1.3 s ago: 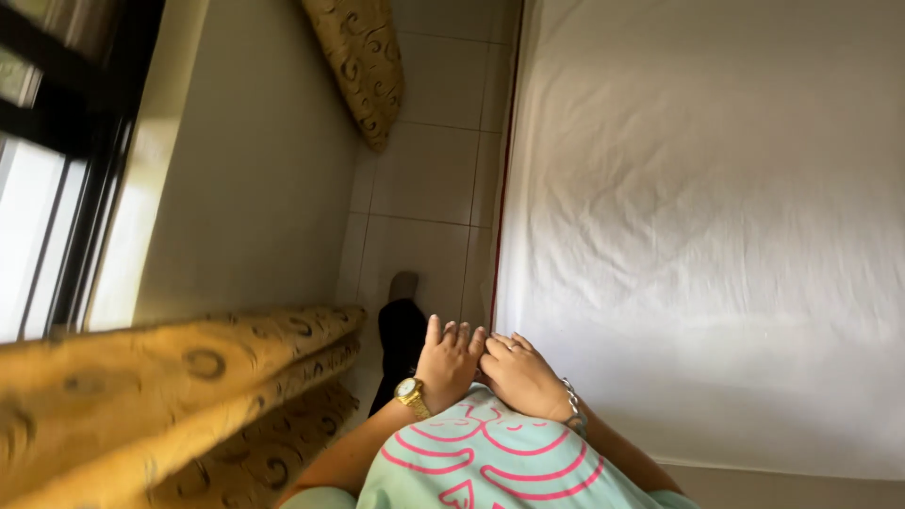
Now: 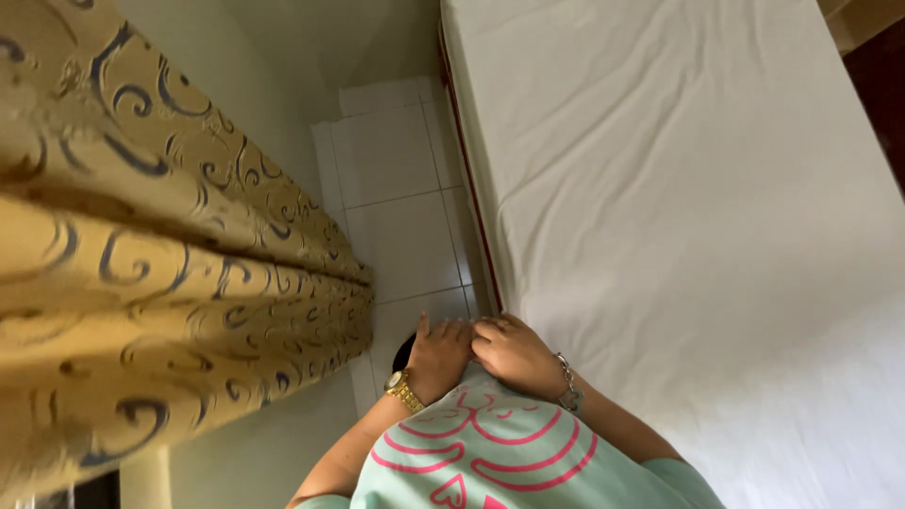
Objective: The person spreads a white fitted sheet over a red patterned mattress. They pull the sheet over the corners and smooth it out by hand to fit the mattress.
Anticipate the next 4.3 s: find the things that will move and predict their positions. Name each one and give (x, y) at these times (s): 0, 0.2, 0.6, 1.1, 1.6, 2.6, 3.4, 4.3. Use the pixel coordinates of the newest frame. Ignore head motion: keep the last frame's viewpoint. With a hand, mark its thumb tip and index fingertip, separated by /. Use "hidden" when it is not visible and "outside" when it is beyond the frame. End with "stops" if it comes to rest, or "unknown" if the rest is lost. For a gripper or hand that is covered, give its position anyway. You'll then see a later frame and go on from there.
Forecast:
white fitted sheet: (686, 240) (686, 240) (686, 240) (686, 240) (686, 240) (649, 32) (644, 40) (664, 337)
left hand: (468, 352)/(465, 322) (444, 292)/(448, 270) (389, 196)/(396, 171) (381, 89)/(389, 74) (427, 13)/(430, 23) outside/(436, 7) outside (534, 58)/(573, 39)
right hand: (479, 357)/(480, 347) (452, 295)/(450, 276) (395, 183)/(390, 160) (396, 92)/(401, 82) (433, 1)/(442, 7) (458, 13)/(464, 17) (450, 18)/(455, 10) (486, 107)/(525, 100)

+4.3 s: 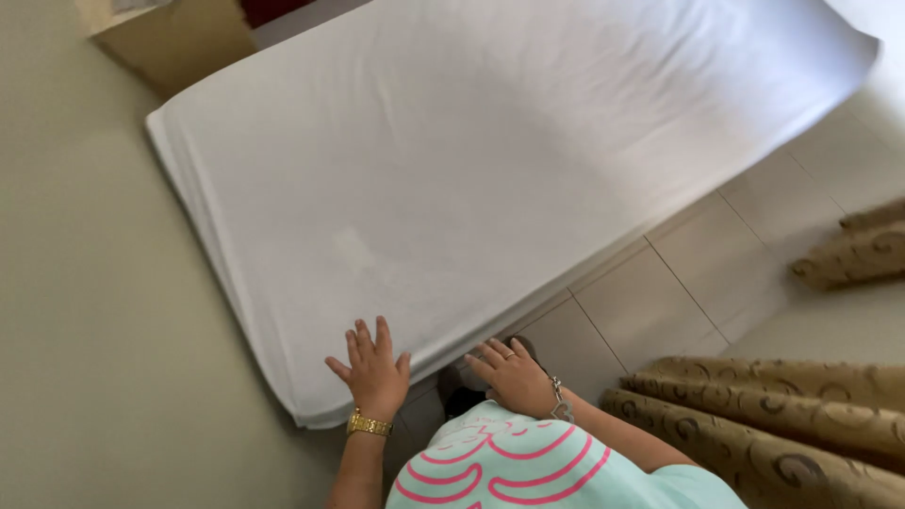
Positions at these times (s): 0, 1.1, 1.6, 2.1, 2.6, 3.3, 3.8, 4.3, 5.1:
left hand: (409, 357)/(382, 321) (846, 356)/(891, 318) (896, 337)/outside outside outside outside outside outside outside
right hand: (491, 392)/(471, 351) (868, 380)/(889, 330) outside outside outside outside outside outside outside

